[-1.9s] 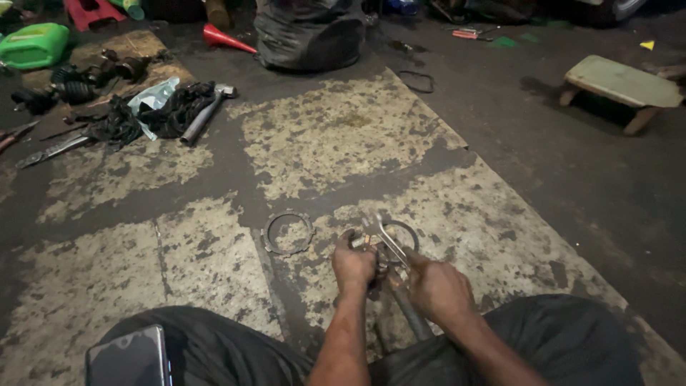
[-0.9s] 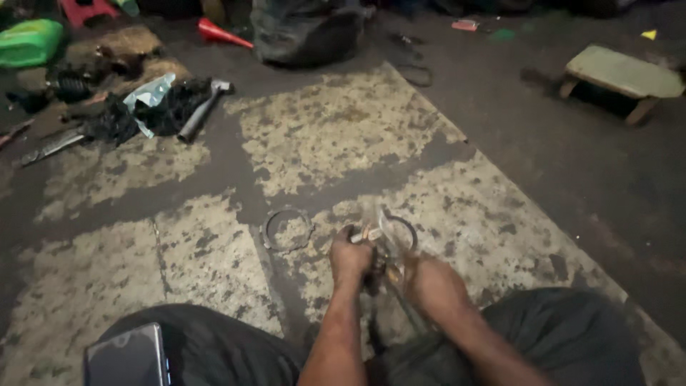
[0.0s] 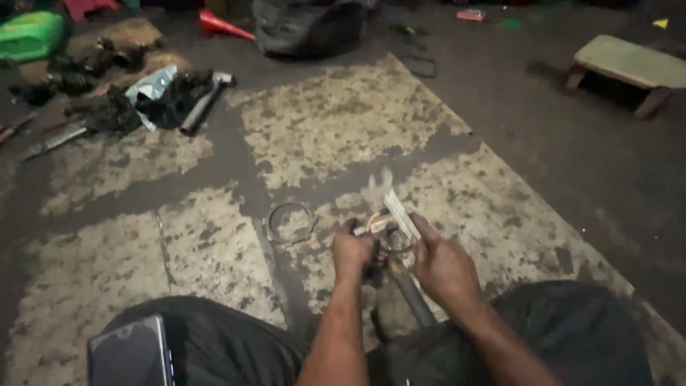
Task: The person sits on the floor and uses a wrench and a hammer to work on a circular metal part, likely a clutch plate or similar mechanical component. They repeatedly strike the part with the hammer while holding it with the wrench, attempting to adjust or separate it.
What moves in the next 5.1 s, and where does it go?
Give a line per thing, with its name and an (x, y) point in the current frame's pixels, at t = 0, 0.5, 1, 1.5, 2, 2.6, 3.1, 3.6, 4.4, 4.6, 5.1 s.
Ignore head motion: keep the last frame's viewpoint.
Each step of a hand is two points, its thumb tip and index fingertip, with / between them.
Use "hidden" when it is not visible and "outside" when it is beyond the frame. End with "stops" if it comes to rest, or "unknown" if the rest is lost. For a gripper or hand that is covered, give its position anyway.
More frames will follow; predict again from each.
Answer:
silver open-end wrench: (398, 212) (421, 218) (412, 237) (409, 214) (421, 197) (396, 230) (398, 224) (407, 196) (413, 190) (395, 234) (410, 194)
left hand: (371, 236)/(352, 221) (376, 240)/(358, 228) (375, 238)/(371, 249) (371, 237)/(372, 244) stops
right hand: (419, 251)/(415, 218) (436, 246)/(434, 224) (427, 260)/(426, 240) (425, 254)/(419, 231) (434, 245)/(435, 221) (416, 251)/(410, 226) (419, 249)/(413, 220) (424, 247)/(420, 220) (420, 241)/(422, 217) (408, 256)/(409, 231) (424, 241)/(425, 211)

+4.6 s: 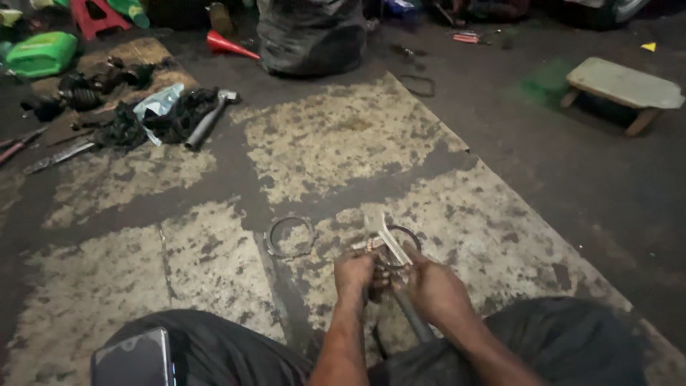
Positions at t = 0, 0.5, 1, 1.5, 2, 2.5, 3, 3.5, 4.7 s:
silver open-end wrench: (392, 244) (407, 205) (396, 219) (395, 240) (400, 217) (408, 205) (392, 247) (395, 222) (397, 212)
right hand: (406, 266)/(406, 241) (421, 251)/(422, 222) (415, 252)/(413, 221) (417, 259)/(408, 229) (419, 256)/(418, 227) (419, 257)/(419, 236) (414, 274)/(408, 249) (415, 261)/(411, 232) (417, 261)/(412, 232)

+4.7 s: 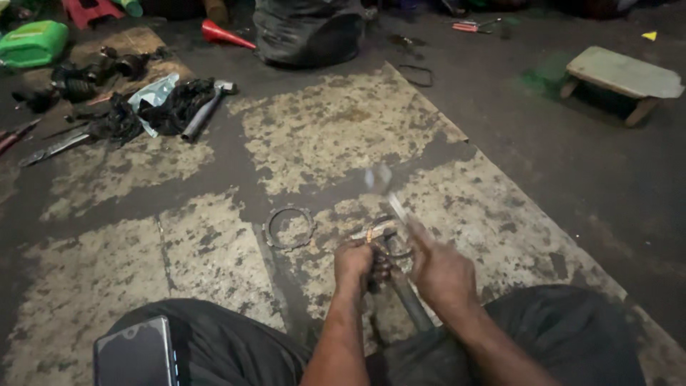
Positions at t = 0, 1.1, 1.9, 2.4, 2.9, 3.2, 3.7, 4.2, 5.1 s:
silver open-end wrench: (398, 208) (396, 240) (398, 217) (448, 233) (429, 235) (437, 232) (388, 237) (399, 231) (412, 197)
right hand: (418, 257)/(412, 228) (422, 258)/(417, 239) (418, 261)/(416, 241) (432, 246)/(436, 251) (417, 253)/(426, 253) (432, 238)/(430, 244) (408, 266)/(408, 247) (417, 258)/(413, 233) (423, 249)/(422, 227)

